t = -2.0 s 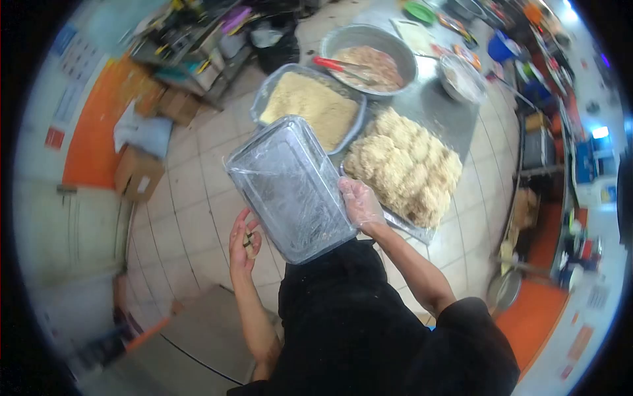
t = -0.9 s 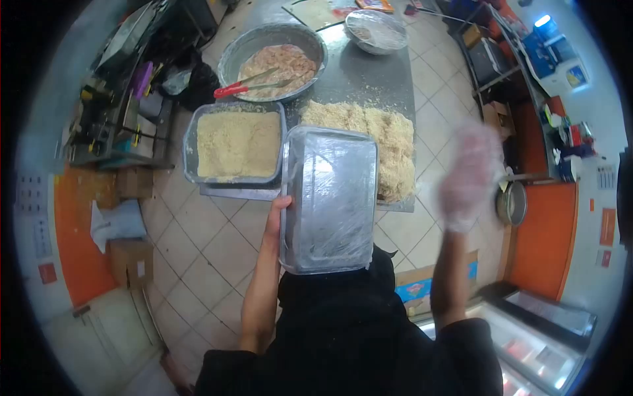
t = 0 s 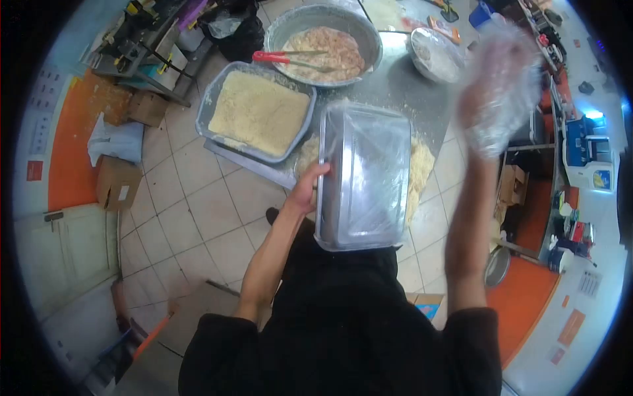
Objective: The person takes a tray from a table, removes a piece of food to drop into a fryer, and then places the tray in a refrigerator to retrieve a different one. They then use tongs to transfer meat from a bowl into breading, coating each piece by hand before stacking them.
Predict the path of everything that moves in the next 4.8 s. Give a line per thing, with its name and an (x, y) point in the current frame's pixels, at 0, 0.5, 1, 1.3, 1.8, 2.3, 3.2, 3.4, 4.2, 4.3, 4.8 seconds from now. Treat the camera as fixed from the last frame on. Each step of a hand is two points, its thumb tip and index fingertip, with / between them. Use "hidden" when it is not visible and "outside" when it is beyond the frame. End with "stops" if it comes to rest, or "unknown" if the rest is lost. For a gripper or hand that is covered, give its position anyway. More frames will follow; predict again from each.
plastic-wrapped metal tray: (364, 178) (349, 171) (399, 192) (413, 222) (240, 183) (148, 154) (192, 3) outside outside outside outside
handful of small food pieces: hidden hidden (375, 252) (365, 275) (162, 242) (129, 164) (162, 22) outside outside outside outside
flat beige food slice: hidden hidden (415, 171) (434, 203) hidden hidden hidden hidden hidden hidden hidden
left hand: (325, 162)/(337, 155) (305, 162)/(321, 156) (395, 251)/(393, 233) (386, 295)/(388, 265) (153, 208)/(161, 208) (125, 153)/(126, 153) (170, 13)/(171, 16) outside outside outside outside
right hand: (445, 76)/(455, 58) (476, 58)/(483, 34) (404, 164)/(371, 143) (399, 159)/(363, 141) (280, 126)/(263, 127) (172, 104)/(171, 117) outside/(212, 5) outside outside outside outside

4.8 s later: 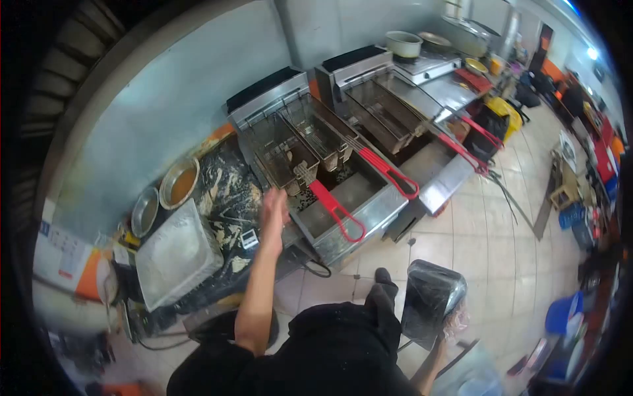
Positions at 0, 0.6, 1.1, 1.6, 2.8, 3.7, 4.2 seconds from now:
plastic-wrapped metal tray: (431, 301) (469, 218) (463, 216) (450, 229) outside outside outside
handful of small food pieces: (274, 187) (316, 152) (321, 157) hidden hidden hidden hidden
wire fryer basket with red handle: (281, 153) (275, 153) (293, 167) (296, 177) hidden hidden hidden
left hand: (285, 184)/(279, 184) (329, 188)/(326, 186) (327, 190)/(328, 194) (331, 218)/(330, 216) outside outside outside
right hand: (460, 301)/(453, 305) (494, 202)/(490, 206) (490, 205)/(493, 194) (475, 214)/(476, 200) outside outside outside

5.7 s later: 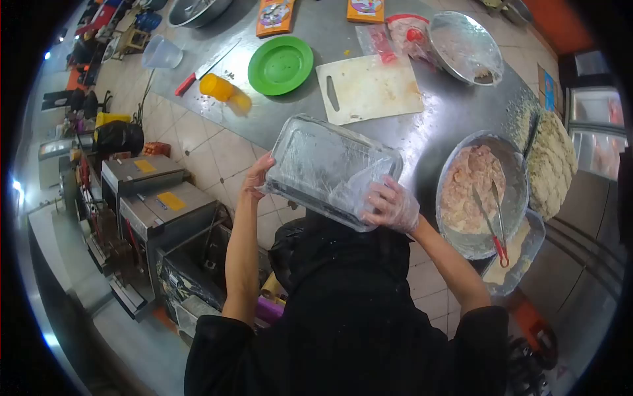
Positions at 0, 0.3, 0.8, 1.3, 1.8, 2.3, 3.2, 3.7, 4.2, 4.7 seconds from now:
plastic-wrapped metal tray: (331, 171) (347, 170) (353, 165) (352, 155) (359, 151) (357, 154) (363, 162) (353, 175) (341, 207) (366, 187)
flat beige food slice: hidden hidden hidden hidden hidden hidden hidden hidden (383, 197) (394, 173)
left hand: (272, 155)/(284, 147) (304, 160)/(309, 147) (327, 165)/(312, 164) (385, 146)/(383, 122) (387, 146)/(388, 125) (381, 142)/(382, 128) (369, 134)/(370, 125) (309, 153)/(305, 160) (284, 219)/(283, 218) (323, 213)/(325, 208)
right hand: (372, 210)/(364, 211) (386, 196)/(372, 189) (391, 123)/(389, 113) (373, 132)/(377, 131) (370, 138)/(376, 138) (403, 104)/(400, 108) (396, 182)/(417, 171) (372, 190)/(398, 174) (417, 190)/(400, 186) (413, 208)/(427, 197)

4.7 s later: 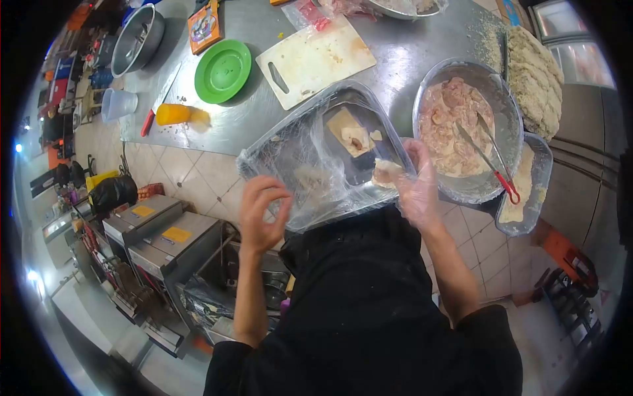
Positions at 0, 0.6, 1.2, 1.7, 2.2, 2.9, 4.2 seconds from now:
plastic-wrapped metal tray: (324, 158) (327, 181) (331, 172) (331, 174) (343, 163) (347, 160) (359, 163)
flat beige food slice: (350, 134) (360, 141) (369, 150) (363, 152) (379, 178) hidden (387, 185)
pale pinkish food slice: (387, 173) (390, 197) (392, 188) (385, 202) (396, 195) hidden hidden
left hand: (289, 200)/(287, 194) (366, 168)/(363, 129) (370, 167)/(363, 124) (367, 144)/(353, 131) (374, 153)/(367, 135) (384, 199)/(404, 183) (388, 185)/(387, 174)
right hand: (383, 164)/(397, 147) (390, 185)/(398, 164) (398, 181)/(405, 156) (389, 194)/(399, 169) (404, 198)/(411, 170) (409, 182)/(419, 161) (413, 189)/(424, 172)

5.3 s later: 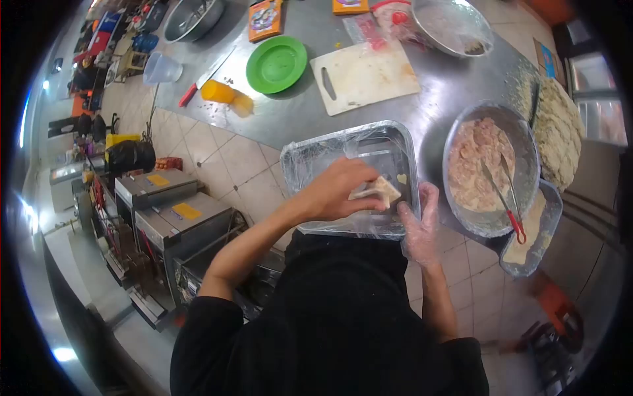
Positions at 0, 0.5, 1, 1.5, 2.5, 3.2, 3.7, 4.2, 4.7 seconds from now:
plastic-wrapped metal tray: (351, 180) (220, 192) (176, 212) (170, 171) (214, 192) (383, 291) (486, 327) (520, 335) (555, 290)
flat beige food slice: (382, 191) (168, 217) (147, 252) (151, 267) hidden hidden hidden hidden hidden
left hand: (377, 207)/(375, 183) (161, 217)/(166, 200) (139, 255)/(142, 243) (146, 262)/(152, 262) (171, 226)/(176, 227) (312, 239)/(329, 224) (502, 304)/(503, 292) (532, 331)/(533, 323) (592, 270)/(587, 265)
right hand: (401, 203)/(414, 182) (239, 184)/(242, 162) (171, 188)/(173, 177) (166, 153)/(172, 142) (222, 196)/(237, 180) (385, 346)/(401, 342) (458, 355)/(461, 357) (501, 347)/(502, 349) (545, 318)/(545, 311)

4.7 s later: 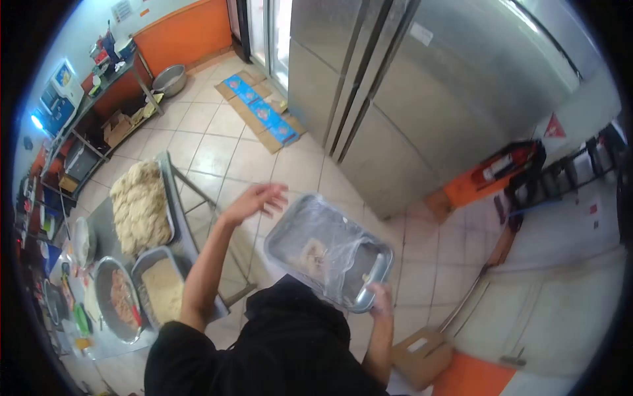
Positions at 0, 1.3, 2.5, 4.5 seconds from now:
plastic-wrapped metal tray: (328, 251) (325, 39) outside hidden
steel refrigerator door: (331, 45) outside outside hidden
left hand: (279, 185)/(285, 188) (195, 45)/(202, 43) (181, 48)/(190, 43) unknown
right hand: (369, 284)/(366, 274) (360, 59)/(361, 57) outside unknown

